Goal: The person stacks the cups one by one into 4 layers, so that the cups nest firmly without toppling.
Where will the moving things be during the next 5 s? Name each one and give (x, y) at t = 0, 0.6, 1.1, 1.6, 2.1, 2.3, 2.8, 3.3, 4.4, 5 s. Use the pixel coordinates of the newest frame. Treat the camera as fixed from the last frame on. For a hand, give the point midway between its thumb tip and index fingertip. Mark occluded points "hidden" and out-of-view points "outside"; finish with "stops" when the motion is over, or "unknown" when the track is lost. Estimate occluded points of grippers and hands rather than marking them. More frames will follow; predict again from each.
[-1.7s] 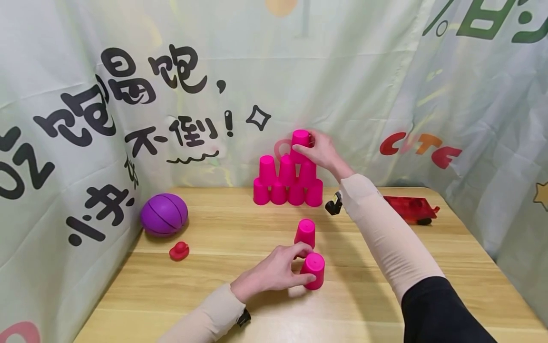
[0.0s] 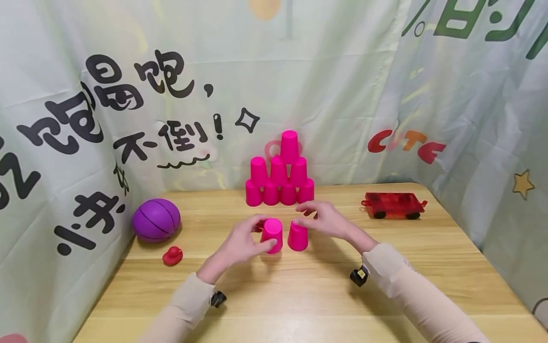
pink plastic cup: (271, 236) (258, 192) (261, 164) (262, 152) (263, 148) stops
left hand: (280, 232) (264, 187) (268, 158) (267, 145) (267, 141) (268, 141) (269, 141) (269, 140) (245, 156) (252, 181)

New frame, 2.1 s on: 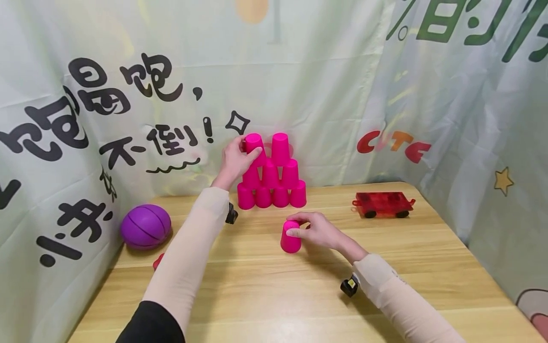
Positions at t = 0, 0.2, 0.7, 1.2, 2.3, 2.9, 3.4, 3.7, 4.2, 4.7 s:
pink plastic cup: (291, 236) (290, 236) (291, 236) (291, 237) (291, 236) (290, 236) (290, 236) (290, 236) (284, 193) (277, 144)
left hand: (258, 143) (259, 143) (260, 144) (259, 143) (236, 159) (244, 184) stops
right hand: (292, 227) (291, 227) (291, 228) (291, 228) (291, 227) (291, 227) (291, 227) (294, 233) (290, 190) (279, 143)

